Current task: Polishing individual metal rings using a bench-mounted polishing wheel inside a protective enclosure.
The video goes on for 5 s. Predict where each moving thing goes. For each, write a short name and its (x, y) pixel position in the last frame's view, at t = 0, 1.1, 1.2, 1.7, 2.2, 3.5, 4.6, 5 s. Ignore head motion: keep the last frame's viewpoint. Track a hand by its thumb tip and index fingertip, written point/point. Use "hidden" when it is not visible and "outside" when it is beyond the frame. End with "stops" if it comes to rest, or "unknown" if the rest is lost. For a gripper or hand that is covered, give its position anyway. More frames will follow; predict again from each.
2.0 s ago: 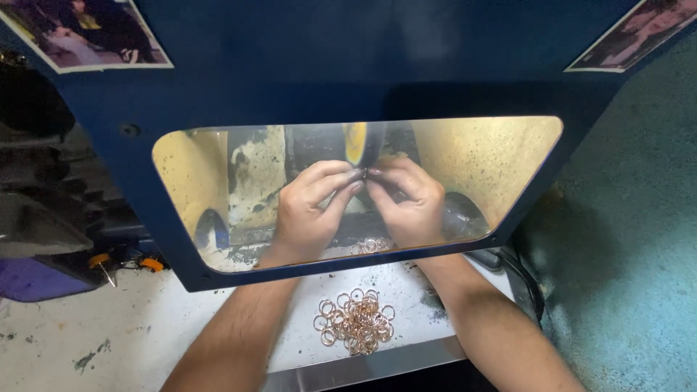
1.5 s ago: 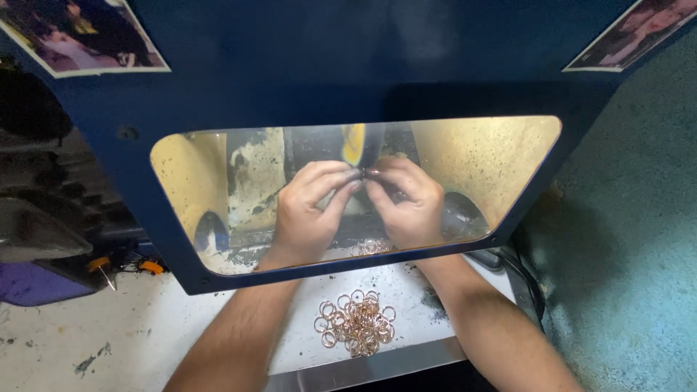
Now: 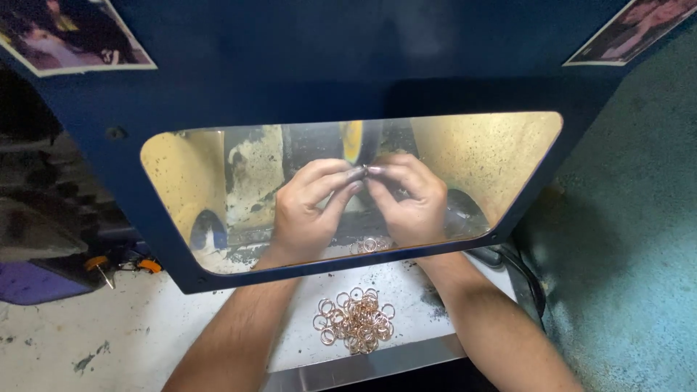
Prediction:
small rose-gold metal ring: (365, 172) (364, 171) (361, 173) (361, 174) (361, 174) (360, 173) (356, 213) hidden
left hand: (357, 180)/(360, 175) (356, 178)/(359, 175) (354, 177)/(356, 176) (355, 180)/(358, 178) (355, 179)/(359, 177) (355, 183)/(355, 170) (340, 184)/(340, 179) (337, 178)/(338, 180)
right hand: (366, 173)/(366, 168) (367, 172)/(365, 168) (361, 172)/(362, 167) (362, 174)/(363, 170) (362, 178)/(364, 170) (363, 176)/(365, 168) (357, 213)/(355, 206) (363, 236)/(359, 238)

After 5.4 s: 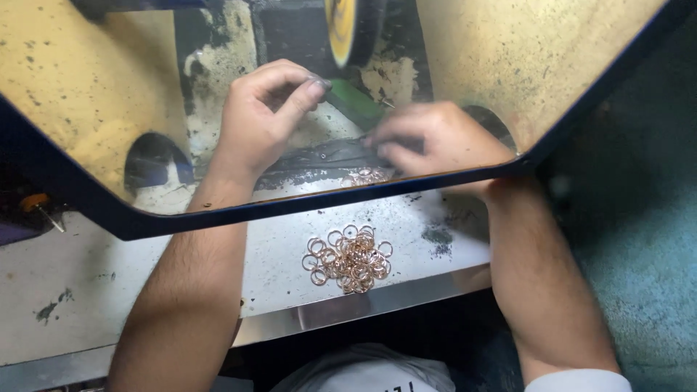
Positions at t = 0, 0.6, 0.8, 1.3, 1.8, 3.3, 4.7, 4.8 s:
small rose-gold metal ring: hidden (395, 237) (404, 211) (335, 90) (319, 84) (315, 78) (358, 118) (360, 119)
green polishing compound bar: (355, 103) (355, 103) (355, 103) (352, 99) (350, 95) (373, 88) (350, 92) (350, 92)
left hand: (323, 86)/(324, 92) (323, 91)/(328, 95) (326, 90)/(333, 95) (327, 91)/(320, 72) (319, 89)/(316, 83) (312, 80)/(312, 70) (352, 126)/(353, 113) (350, 126)/(351, 110)
right hand: (381, 148)/(368, 147) (399, 234)/(397, 230) (411, 214)/(406, 205) (335, 99)/(347, 72) (334, 104)/(351, 85) (351, 94)/(364, 68) (360, 116)/(360, 106) (361, 117)/(360, 109)

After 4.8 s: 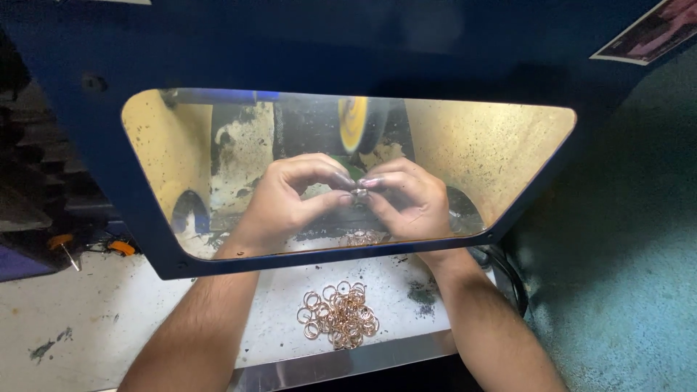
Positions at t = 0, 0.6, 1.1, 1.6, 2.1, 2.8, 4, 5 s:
small rose-gold metal ring: (359, 192) (358, 191) (357, 194) (359, 197) (361, 194) (359, 194) (360, 169) (352, 158)
left hand: (352, 196)/(353, 185) (351, 195)/(353, 185) (352, 200)/(355, 193) (355, 205)/(355, 195) (355, 201)/(356, 189) (352, 201)/(352, 190) (355, 170)/(359, 171) (346, 157)/(348, 154)
right hand: (360, 190)/(360, 184) (361, 188)/(362, 183) (360, 192)/(352, 193) (366, 201)/(362, 194) (367, 196)/(372, 190) (365, 195)/(368, 191) (356, 178)/(355, 168) (352, 160)/(350, 162)

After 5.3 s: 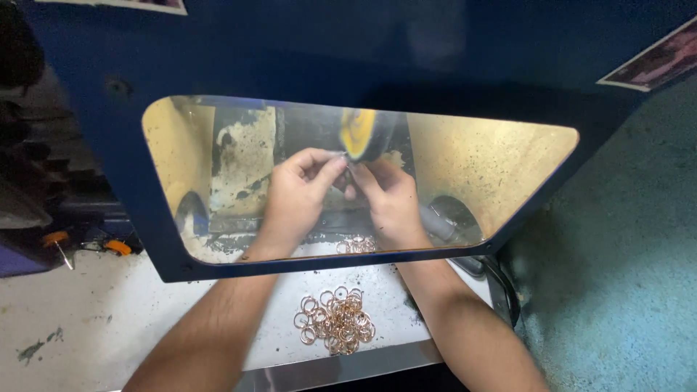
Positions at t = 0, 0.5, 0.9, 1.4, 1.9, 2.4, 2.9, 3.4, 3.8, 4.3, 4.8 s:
small rose-gold metal ring: (347, 158) (347, 159) (356, 180) (353, 178) (354, 177) (355, 168) (359, 177) (356, 166) (350, 163) (363, 188) (367, 189)
left hand: (345, 160)/(346, 155) (342, 162)/(341, 159) (357, 185)/(355, 181) (355, 187)/(353, 173) (351, 180)/(351, 169) (352, 166)/(358, 167) (357, 181)/(359, 178) (353, 168)/(357, 166) (350, 165)/(353, 162) (359, 187)/(361, 179) (361, 192)/(363, 184)
right hand: (348, 161)/(347, 165) (347, 165)/(345, 170) (355, 185)/(348, 185) (348, 188)/(355, 187) (355, 178)/(355, 172) (356, 164)/(350, 170) (360, 182)/(361, 174) (351, 169)/(349, 172) (348, 166)/(346, 171) (362, 197)/(362, 191) (370, 185)/(368, 178)

